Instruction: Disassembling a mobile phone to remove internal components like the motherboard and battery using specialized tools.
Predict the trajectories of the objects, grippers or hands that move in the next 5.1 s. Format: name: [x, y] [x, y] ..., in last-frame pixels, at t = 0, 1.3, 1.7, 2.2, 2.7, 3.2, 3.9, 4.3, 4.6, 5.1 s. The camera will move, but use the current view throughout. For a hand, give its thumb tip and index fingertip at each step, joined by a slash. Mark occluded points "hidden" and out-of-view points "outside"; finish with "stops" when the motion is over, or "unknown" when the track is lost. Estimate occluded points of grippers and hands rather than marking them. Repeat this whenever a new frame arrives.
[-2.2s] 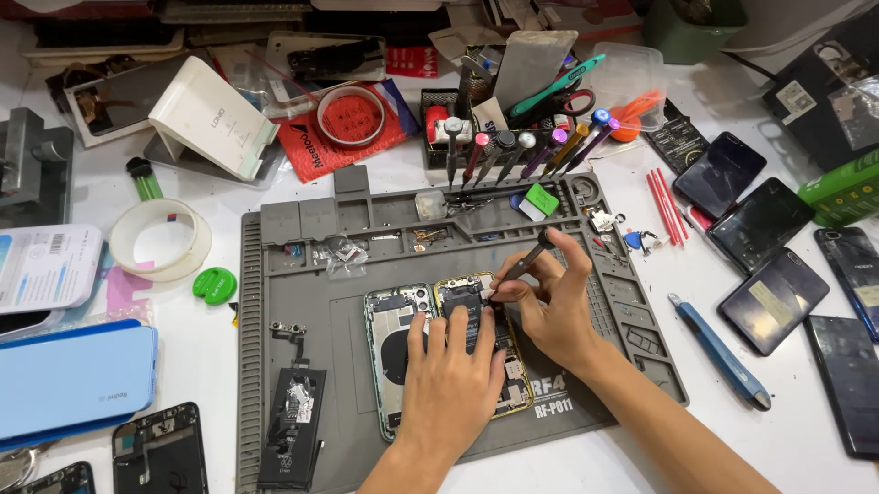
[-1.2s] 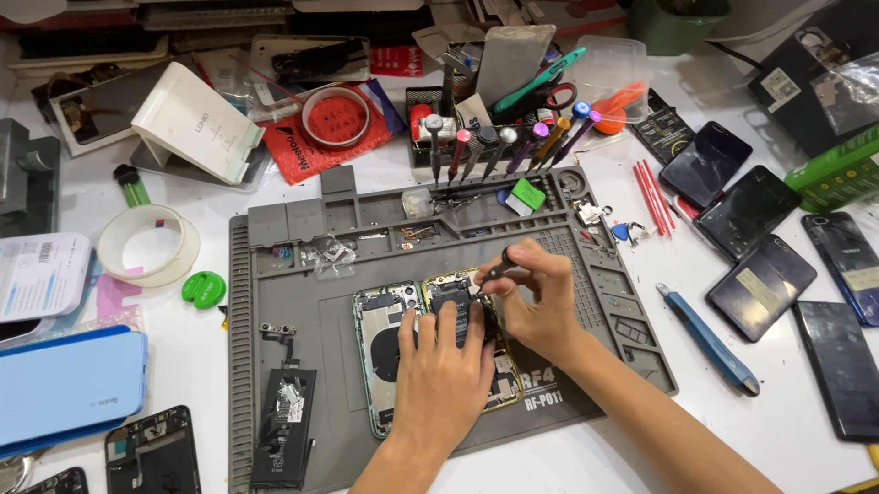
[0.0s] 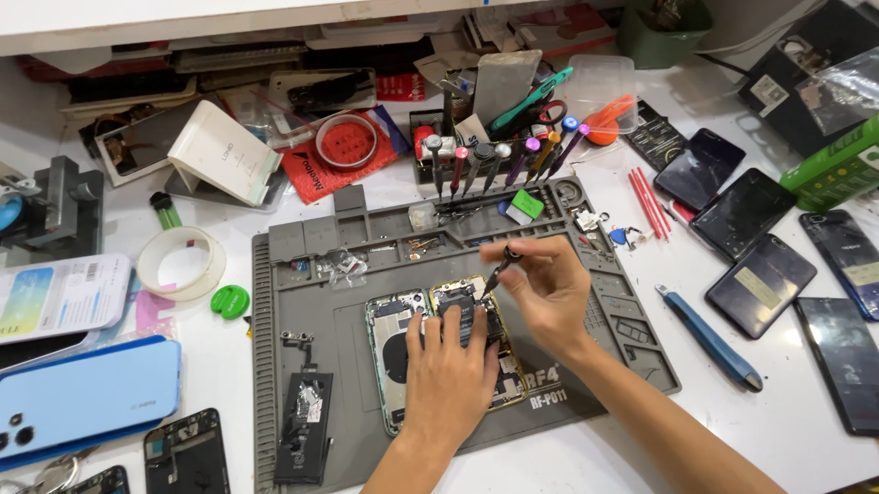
dark precision screwdriver: [499, 273] [525, 265] [648, 219] [634, 232] [538, 237] [501, 245] [489, 251] [470, 267] [478, 255] [480, 253]
left hand: [495, 344]/[481, 309] [487, 319]/[480, 315] [538, 343]/[533, 337] [529, 357]/[567, 336] [493, 351]/[487, 339] [503, 365]/[487, 383] [495, 363]/[488, 386] [497, 368]/[495, 371] [520, 384]/[492, 374] [525, 412]/[498, 370]
right hand: [501, 272]/[511, 251] [505, 286]/[551, 229] [608, 233]/[704, 188] [604, 243]/[671, 212] [524, 252]/[570, 200] [491, 259]/[516, 221] [492, 257]/[508, 227] [480, 249]/[475, 248] [483, 240]/[489, 241] [471, 248]/[489, 239]

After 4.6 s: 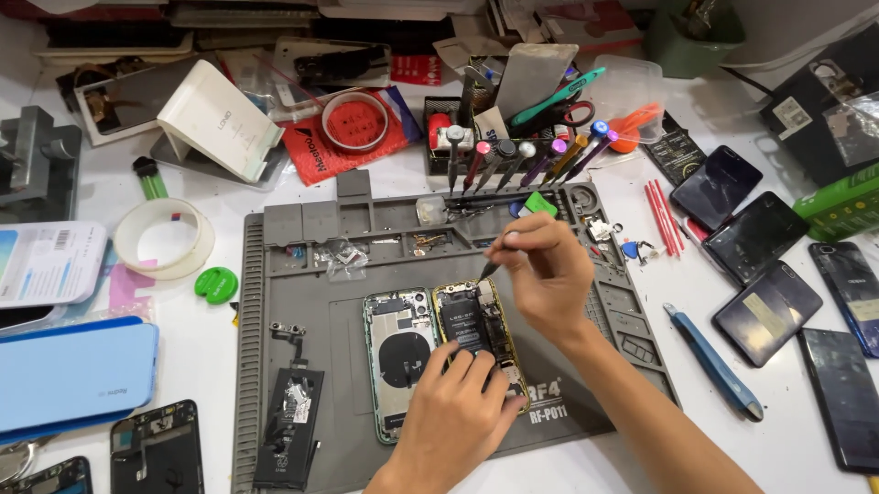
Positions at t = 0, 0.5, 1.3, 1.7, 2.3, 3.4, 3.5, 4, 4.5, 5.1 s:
dark precision screwdriver: [497, 259] [500, 258] [503, 249] [531, 246] [610, 273] [676, 274] [655, 274] [578, 303] [612, 322] [624, 324]
opened yellow phone: [479, 346] [479, 346] [479, 346] [479, 346] [479, 346] [479, 346] [479, 346] [479, 346] [479, 346] [500, 351]
left hand: [524, 396]/[496, 384] [526, 426]/[502, 380] [520, 425]/[497, 387] [523, 389]/[497, 357] [538, 318]/[523, 327] [493, 378]/[511, 366] [465, 358]/[481, 352] [485, 380]/[465, 357] [494, 330]/[480, 318] [498, 303]/[490, 313]
right hand: [503, 244]/[511, 246] [490, 251]/[511, 244] [500, 260]/[519, 220] [524, 255]/[562, 213] [600, 274]/[671, 223] [661, 277]/[742, 223] [636, 282]/[699, 230] [566, 318]/[652, 285] [576, 330]/[690, 294] [580, 337]/[693, 297]

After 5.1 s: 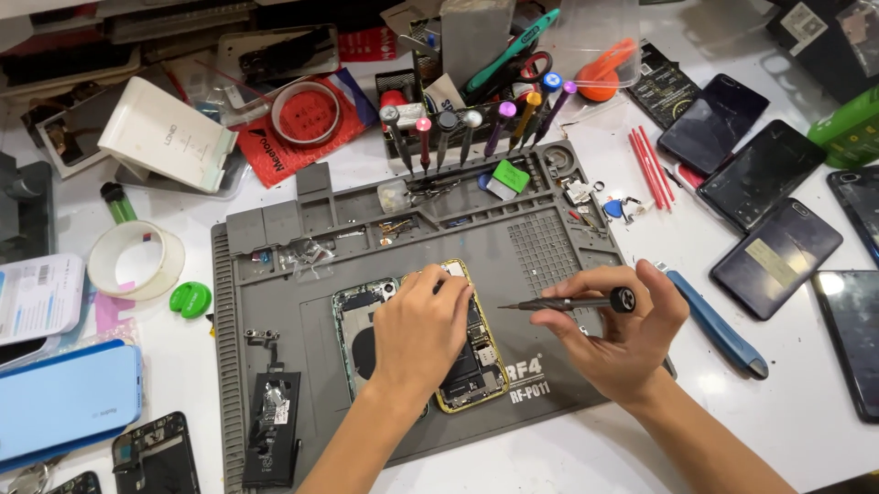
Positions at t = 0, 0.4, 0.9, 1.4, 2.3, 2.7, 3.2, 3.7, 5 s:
dark precision screwdriver: [574, 302] [549, 297] [549, 284] [537, 273] [528, 271] [490, 282] [494, 280] [486, 290] [484, 284]
opened yellow phone: [463, 338] [459, 337] [456, 338] [449, 339] [449, 340] [449, 341] [449, 341] [448, 343] [442, 341]
left hand: [464, 287]/[457, 297] [457, 306]/[449, 290] [459, 308]/[454, 297] [455, 302]/[460, 299] [452, 307]/[467, 296] [451, 300]/[455, 289] [438, 300]/[459, 282] [447, 292]/[458, 277] [438, 302]/[451, 285]
right hand: [537, 317]/[638, 268] [526, 308]/[596, 251] [533, 289]/[593, 235] [531, 271]/[581, 203] [522, 281]/[518, 228] [462, 295]/[461, 265] [469, 288]/[467, 265] [469, 302]/[460, 265] [463, 303]/[464, 258]

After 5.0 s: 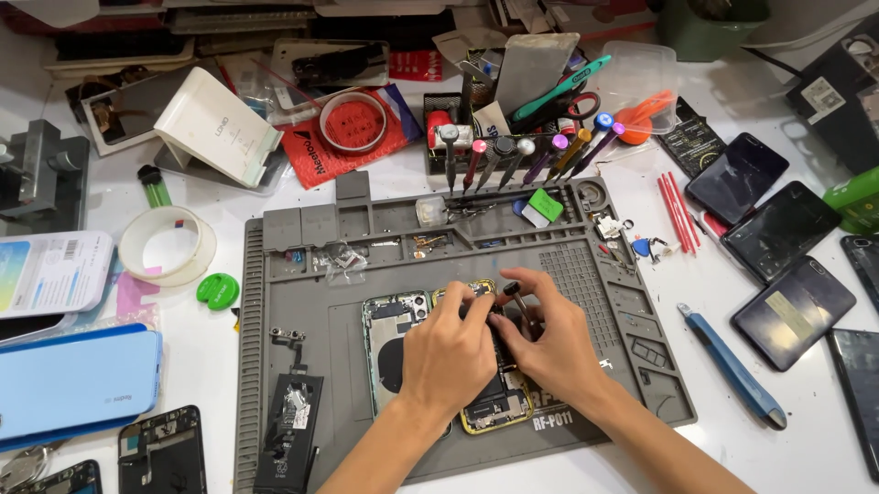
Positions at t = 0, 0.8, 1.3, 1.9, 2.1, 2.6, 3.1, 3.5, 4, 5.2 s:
dark precision screwdriver: [519, 305] [535, 306] [569, 283] [637, 301] [647, 302] [665, 307] [681, 299] [685, 301] [688, 302] [563, 320]
small silver metal cover plate: hidden hidden [496, 284] [531, 269] stops
left hand: [473, 317]/[487, 302] [489, 300]/[485, 309] [487, 289]/[486, 303] [515, 276]/[512, 276] [599, 343]/[613, 339] [586, 347]/[593, 333] [619, 399]/[605, 393] [596, 392]/[608, 391] [551, 363]/[564, 363] [461, 336]/[471, 318]
right hand: [496, 321]/[503, 277] [520, 307]/[517, 265] [565, 281]/[562, 248] [662, 261]/[662, 232] [692, 272]/[673, 240] [717, 273]/[695, 245] [738, 267]/[710, 240] [743, 268]/[715, 237] [747, 264]/[717, 234] [540, 320]/[528, 295]

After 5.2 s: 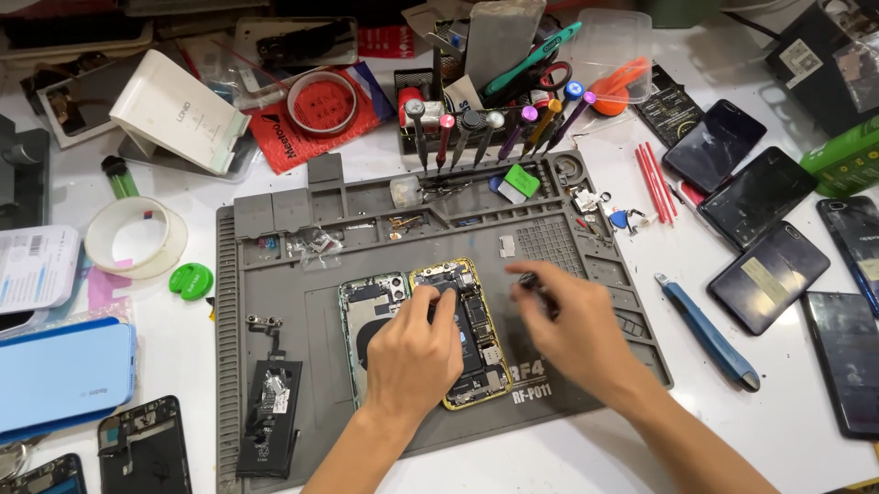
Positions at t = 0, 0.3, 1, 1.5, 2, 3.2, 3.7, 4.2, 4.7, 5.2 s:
dark precision screwdriver: [540, 294] [576, 273] [493, 301] [498, 300] [495, 295] [499, 296] [499, 296] [498, 293] [496, 291] [508, 276]
right hand: [517, 295]/[504, 270] [549, 267]/[543, 266] [493, 293]/[476, 282] [477, 296]/[471, 277] [486, 295]/[483, 281] [480, 296]/[471, 282] [480, 294]/[471, 283] [487, 294]/[472, 279] [479, 284]/[471, 280] [487, 279]/[469, 261]

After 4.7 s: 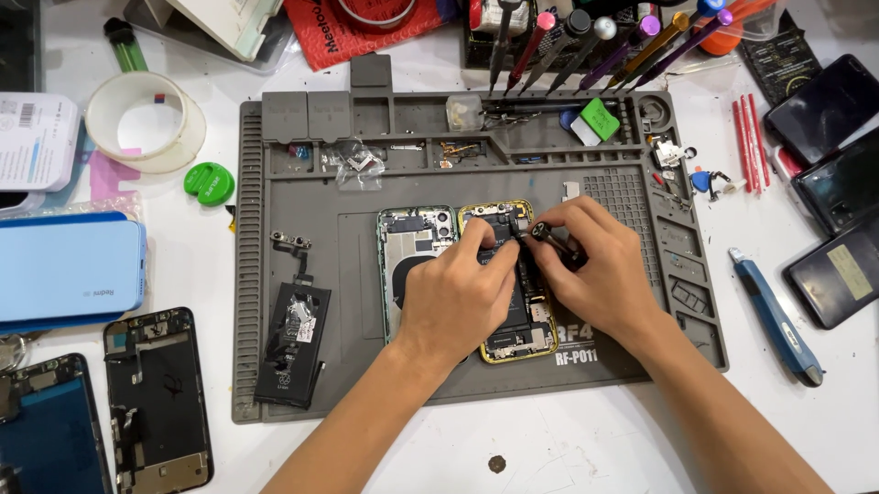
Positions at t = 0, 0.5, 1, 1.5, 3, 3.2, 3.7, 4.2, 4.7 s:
dark precision screwdriver: [559, 244] [577, 229] [626, 156] [595, 153] [560, 137] [558, 141] [565, 140] stops
left hand: [497, 261]/[510, 254] [502, 259]/[505, 249] [498, 252]/[506, 244] [498, 253]/[506, 245] [504, 252]/[502, 246] [504, 252]/[501, 246] [503, 255]/[504, 230] [513, 256]/[505, 222] [510, 253]/[515, 218]
right hand: [539, 234]/[532, 228] [550, 229]/[533, 205] [609, 162]/[671, 89] [563, 173]/[646, 101] [549, 155]/[585, 71] [546, 154]/[583, 72] [552, 155]/[597, 74] [550, 152]/[605, 77] [557, 164]/[605, 80]

